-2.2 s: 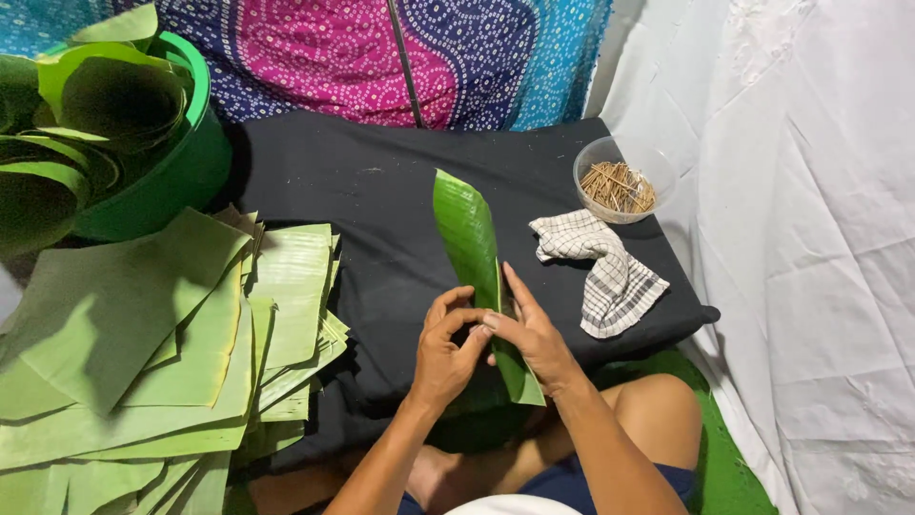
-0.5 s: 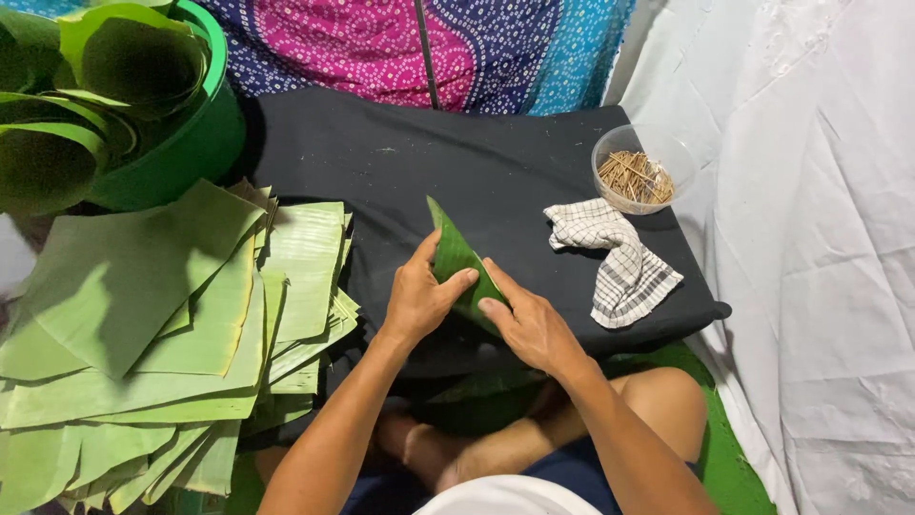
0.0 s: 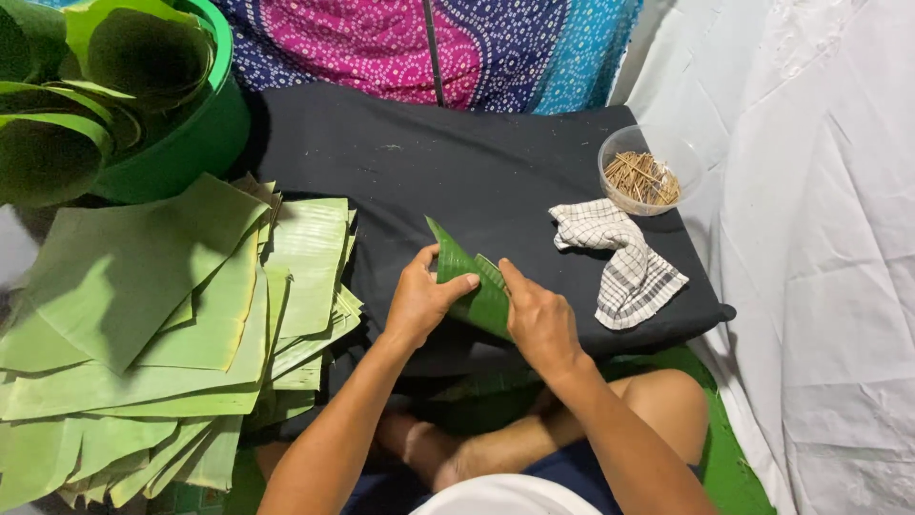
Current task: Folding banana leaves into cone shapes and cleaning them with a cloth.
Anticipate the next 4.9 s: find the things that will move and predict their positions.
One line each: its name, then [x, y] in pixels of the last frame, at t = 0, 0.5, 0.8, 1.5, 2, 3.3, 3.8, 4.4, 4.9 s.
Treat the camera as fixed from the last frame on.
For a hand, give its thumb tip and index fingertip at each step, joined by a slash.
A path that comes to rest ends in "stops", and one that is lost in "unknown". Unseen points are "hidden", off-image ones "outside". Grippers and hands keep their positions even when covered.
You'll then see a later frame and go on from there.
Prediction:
dark green banana leaf cone: [475, 289] [466, 301] [465, 292] [455, 288] [463, 279] [471, 296] stops
left hand: [473, 277]/[453, 245] [475, 275]/[467, 278] [460, 263]/[455, 264] [451, 266]/[452, 267] [466, 299]/[463, 283] [473, 271]/[468, 272] [480, 301]/[478, 288] [483, 295]/[483, 291] [494, 300]/[486, 301]
right hand: [510, 290]/[505, 263] [484, 310]/[483, 282] [505, 325]/[508, 288] [500, 326]/[488, 292] [504, 310]/[506, 269] [518, 311]/[506, 292] [523, 308]/[509, 292] [517, 318]/[510, 309] [525, 315]/[525, 295]

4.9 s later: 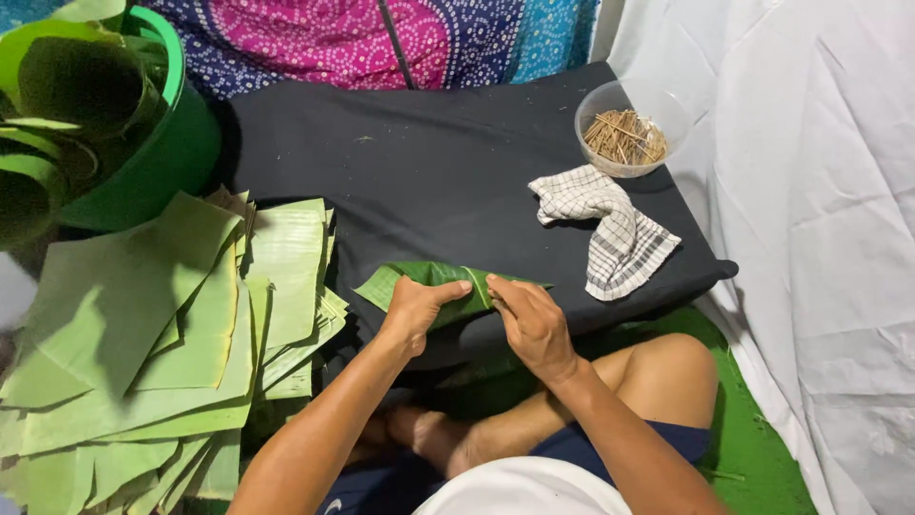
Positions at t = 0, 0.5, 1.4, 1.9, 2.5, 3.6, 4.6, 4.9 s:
dark green banana leaf cone: [445, 289] [452, 287] [480, 257] [532, 202] [544, 208] [508, 191] [405, 268] [416, 267]
left hand: [467, 287]/[461, 288] [479, 289]/[469, 293] [511, 265]/[495, 279] [569, 211]/[555, 223] [574, 211]/[563, 222] [539, 193]/[530, 204] [449, 269]/[440, 270] [436, 267]/[428, 264]
right hand: [497, 299]/[493, 279] [493, 301]/[500, 277] [530, 282]/[535, 255] [663, 137]/[651, 140] [644, 150]/[634, 146] [614, 181]/[608, 158] [487, 290]/[475, 270] [482, 285]/[470, 266]

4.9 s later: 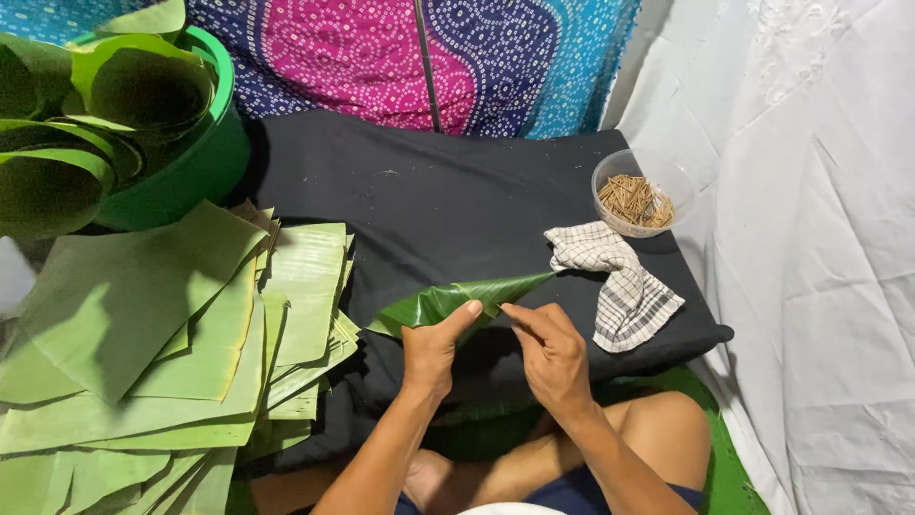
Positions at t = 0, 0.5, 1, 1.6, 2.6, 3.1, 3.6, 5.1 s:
dark green banana leaf cone: [453, 302] [463, 312] [464, 311] [462, 315] [490, 257] [446, 276] [456, 293] [486, 393]
wooden toothpick: [496, 306] [503, 315] [503, 317] [502, 320] [521, 312] hidden hidden [470, 288]
left hand: [474, 304]/[464, 300] [482, 309]/[475, 303] [484, 310]/[479, 306] [490, 314]/[482, 310] [450, 297]/[419, 277] [460, 283]/[470, 281] [440, 282]/[463, 278] [472, 398]/[495, 391]
right hand: [516, 325]/[507, 305] [519, 332]/[514, 315] [518, 331]/[513, 316] [510, 325]/[508, 315] [552, 326]/[552, 303] [509, 362]/[512, 340] [505, 351]/[511, 321] [519, 388]/[534, 359]

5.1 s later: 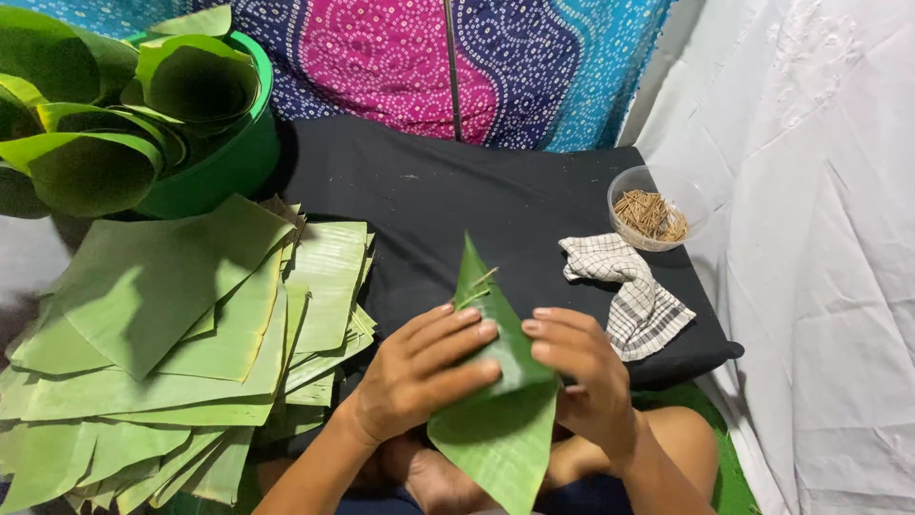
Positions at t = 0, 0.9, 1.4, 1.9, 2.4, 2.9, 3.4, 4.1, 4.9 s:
dark green banana leaf cone: [493, 379] [470, 296] [473, 302] [494, 374] [498, 370] [471, 291] [434, 290] outside outside
wooden toothpick: [482, 280] [486, 348] [488, 380] hidden hidden hidden hidden hidden hidden
left hand: [480, 384]/[502, 375] [477, 341]/[491, 311] [442, 312]/[472, 295] [493, 372]/[503, 333] [492, 375]/[495, 330] [456, 322]/[432, 277] [371, 363]/[340, 295] outside outside
right hand: [524, 377]/[539, 348] [493, 363]/[495, 330] [499, 357]/[512, 323] [520, 381]/[530, 351] [518, 368]/[531, 329] [489, 336]/[489, 306] [461, 341]/[449, 298] outside [87, 52]/outside

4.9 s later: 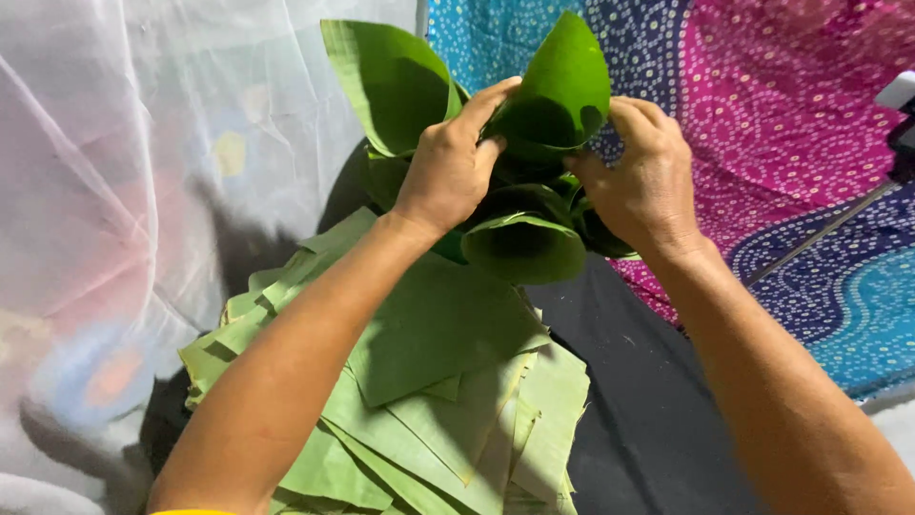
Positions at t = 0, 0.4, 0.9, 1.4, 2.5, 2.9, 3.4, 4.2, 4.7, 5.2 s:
dark green banana leaf cone: [553, 100] [534, 130] [534, 130] [534, 130] hidden hidden hidden hidden hidden hidden
light green banana leaf sheet: [436, 322] [436, 322] [436, 322] [437, 308] outside outside outside outside outside outside
left hand: [498, 141]/[513, 71] [467, 168]/[473, 125] [330, 282]/[322, 265] [344, 309]/[317, 288] outside [646, 471]/[645, 453] [633, 501]/[628, 476] outside outside outside
right hand: [575, 161]/[594, 107] [600, 239]/[616, 197] [559, 321]/[560, 314] [534, 327]/[535, 319] outside outside outside outside outside outside

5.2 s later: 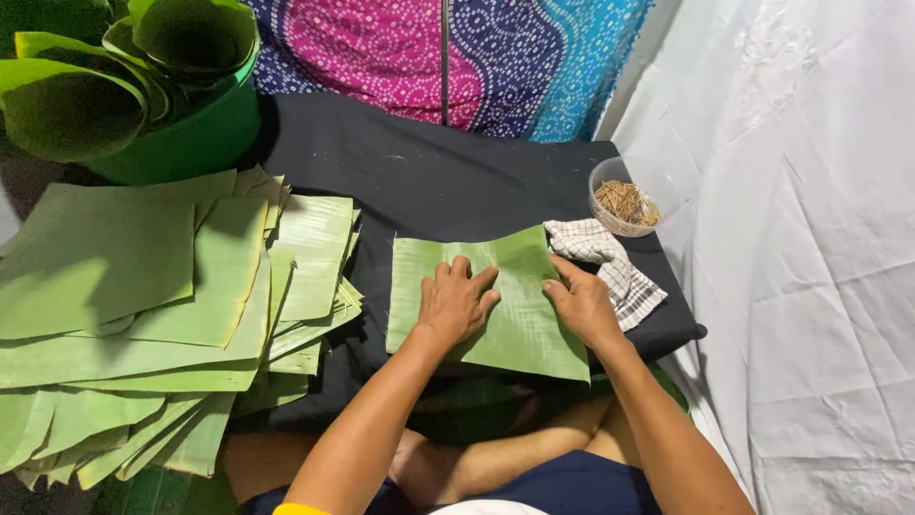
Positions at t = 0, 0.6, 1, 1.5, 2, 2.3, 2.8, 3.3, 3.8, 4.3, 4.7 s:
left hand: [496, 296]/[493, 271] [473, 257]/[472, 254] [478, 254]/[466, 253] [476, 243]/[464, 258] [482, 282]/[500, 259] [479, 270]/[479, 259] [464, 271]/[468, 263] [468, 274]/[470, 263] [464, 261]/[485, 247] [459, 279]/[481, 247] [447, 288]/[465, 263]
right hand: [547, 282]/[546, 254] [543, 314]/[517, 295] [549, 293]/[537, 265] [545, 302]/[531, 283] [540, 315]/[528, 299] [555, 332]/[557, 280] [572, 296]/[558, 284] [585, 311]/[588, 296] [558, 290]/[546, 297] [518, 311]/[514, 321] [518, 340]/[517, 341]

